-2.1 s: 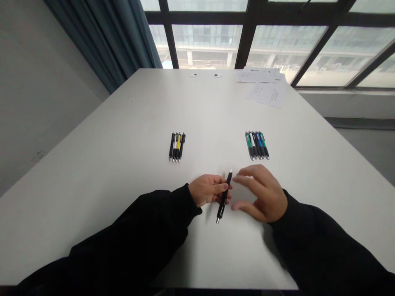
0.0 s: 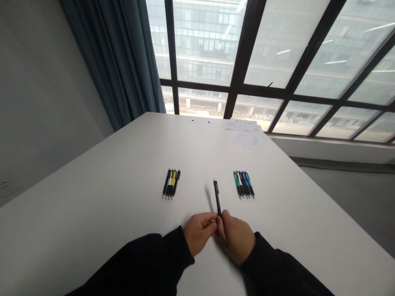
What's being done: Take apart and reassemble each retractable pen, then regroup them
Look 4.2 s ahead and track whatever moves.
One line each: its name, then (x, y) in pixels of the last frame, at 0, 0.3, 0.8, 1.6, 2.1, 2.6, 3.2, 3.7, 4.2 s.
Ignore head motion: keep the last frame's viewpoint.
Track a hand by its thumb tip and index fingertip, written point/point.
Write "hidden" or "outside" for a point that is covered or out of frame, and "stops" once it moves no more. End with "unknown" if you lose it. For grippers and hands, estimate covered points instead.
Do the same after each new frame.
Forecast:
black retractable pen: (218, 200) (224, 190) (232, 187) (235, 185) stops
black retractable pen: (176, 184) (176, 184) (176, 184) (179, 185) (211, 201) (214, 202) (190, 203) (190, 211) (189, 214)
left hand: (223, 224)/(227, 224) (221, 216)/(220, 216) (212, 219)/(212, 217) (177, 193)/(175, 193) (201, 205)/(202, 203) (206, 215)/(209, 210) (205, 210)/(202, 208) (206, 218)/(201, 215) (205, 220)/(201, 218)
right hand: (219, 219)/(221, 224) (226, 207)/(228, 212) (233, 197)/(236, 203) (231, 200)/(238, 207) (223, 203)/(221, 197) (224, 209)/(224, 202) (212, 211)/(209, 216) (214, 216)/(209, 219) (214, 219)/(208, 223)

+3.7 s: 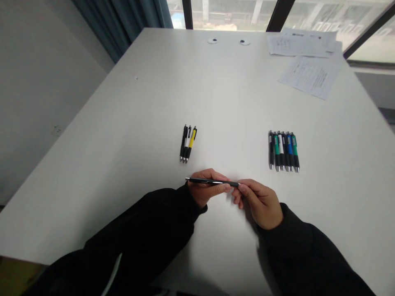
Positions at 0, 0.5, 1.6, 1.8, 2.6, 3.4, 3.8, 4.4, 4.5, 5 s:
left hand: (231, 189)/(225, 183) (230, 192)/(225, 187) (237, 183)/(227, 196) (237, 185)/(227, 198) (235, 183)/(230, 198) (234, 178)/(234, 192) (234, 179)/(236, 191) (234, 178)/(235, 190) (233, 177)/(236, 189) (230, 177)/(235, 188)
right hand: (240, 186)/(233, 187) (241, 190)/(232, 190) (239, 191)/(237, 193) (243, 185)/(238, 192) (242, 188)/(238, 186) (241, 190)/(238, 186) (243, 192)/(240, 188) (244, 191)/(242, 186) (243, 191)/(242, 185) (240, 190)/(238, 188)

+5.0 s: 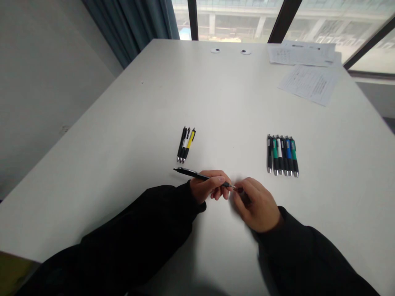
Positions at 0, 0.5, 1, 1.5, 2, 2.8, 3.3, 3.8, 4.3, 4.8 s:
black retractable pen: (201, 177) (202, 177) (198, 174) (191, 167) (191, 166) (191, 167) (199, 175) (191, 164) stops
thin ink refill: hidden hidden (228, 187) (221, 175) (221, 175) (221, 176) (232, 189) (242, 183) (230, 191) (229, 191)
left hand: (226, 178)/(231, 190) (227, 179)/(232, 191) (221, 177)/(223, 188) (213, 168)/(215, 177) (213, 169)/(215, 177) (213, 168)/(215, 177) (224, 180)/(226, 190) (211, 156)/(216, 175) (206, 149)/(214, 172) (207, 150)/(215, 172)
right hand: (237, 193)/(235, 192) (240, 194)/(237, 185) (243, 197)/(243, 195) (237, 198)/(233, 197) (236, 195)/(234, 195) (236, 194)/(234, 195) (242, 194)/(239, 190) (260, 196)/(262, 197) (248, 201)/(246, 201) (246, 198)/(243, 197)

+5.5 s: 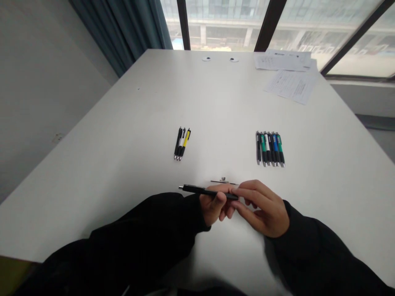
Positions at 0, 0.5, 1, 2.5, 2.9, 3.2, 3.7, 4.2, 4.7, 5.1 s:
black retractable pen: (209, 192) (228, 192) (223, 183) (223, 182) (223, 183) (229, 205) (231, 212) (230, 215) (230, 213) (230, 218)
thin ink refill: (224, 183) (224, 183) (224, 183) (224, 183) (224, 183) (224, 183) (224, 183) (227, 191) (255, 175) (257, 181)
left hand: (220, 191)/(236, 204) (208, 193)/(207, 187) (206, 183)/(208, 181) (206, 182)/(209, 179) (209, 186)/(209, 182) (216, 208)/(218, 207) (241, 218)/(241, 214) (238, 226)/(240, 218) (239, 220)/(238, 211) (239, 230)/(236, 216)
right hand: (239, 203)/(233, 191) (249, 198)/(245, 194) (243, 189)/(240, 183) (244, 189)/(242, 185) (244, 187)/(244, 185) (249, 190)/(246, 187) (243, 189)/(238, 180) (237, 191)/(233, 192) (268, 175)/(265, 172) (267, 169)/(271, 173)

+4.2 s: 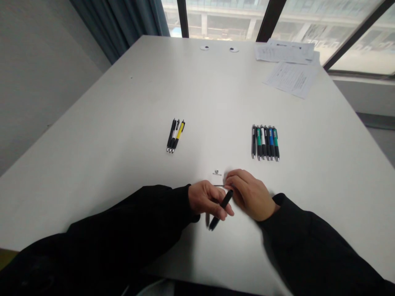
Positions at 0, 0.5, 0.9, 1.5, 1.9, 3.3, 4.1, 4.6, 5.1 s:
black retractable pen: (221, 210) (221, 207) (221, 213) (221, 211) (225, 211) (229, 217) (224, 217) stops
thin ink refill: (220, 186) (247, 170) (249, 176) (247, 183) hidden hidden hidden hidden hidden
small metal spring: (217, 174) (217, 174) (217, 174) (217, 174) (217, 174) (217, 175) (240, 183) (239, 184) (239, 187)
left hand: (228, 221)/(231, 213) (229, 215)/(230, 206) (229, 225)/(228, 211) (235, 216)/(234, 205) (234, 205)/(237, 205) (232, 220)/(235, 212) (232, 212)/(232, 208) stops
right hand: (230, 186)/(226, 187) (261, 170)/(259, 167) (261, 164)/(265, 168) (257, 169)/(259, 173) (241, 187)/(237, 184) (222, 178)/(221, 180) (245, 179)/(243, 177) (244, 183)/(242, 180) (242, 186)/(240, 179)

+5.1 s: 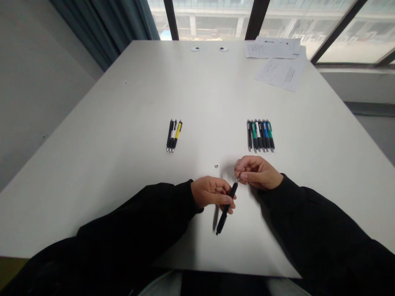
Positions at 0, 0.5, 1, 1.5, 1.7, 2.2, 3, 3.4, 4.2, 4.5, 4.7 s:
silver pen tip cone: (216, 166) (216, 166) (216, 166) (236, 169) (235, 173) (235, 176) (236, 179) (236, 178) (235, 176) hidden hidden
left hand: (234, 202)/(233, 199) (233, 201)/(234, 199) (234, 204)/(234, 200) (232, 200)/(231, 199) (232, 198)/(231, 199) (231, 196)/(230, 196) (231, 195)/(230, 196) (231, 193)/(230, 195) (232, 193)/(230, 193) (232, 193)/(230, 193) (233, 198)/(230, 196)
right hand: (241, 177)/(239, 171) (239, 183)/(234, 176) (225, 171)/(220, 162) (237, 167)/(232, 166) (238, 172)/(233, 170) (236, 175)/(232, 174) (233, 178)/(239, 180) (236, 174)/(229, 173) (235, 175)/(231, 176) (230, 173)/(238, 181) (227, 178)/(247, 183)

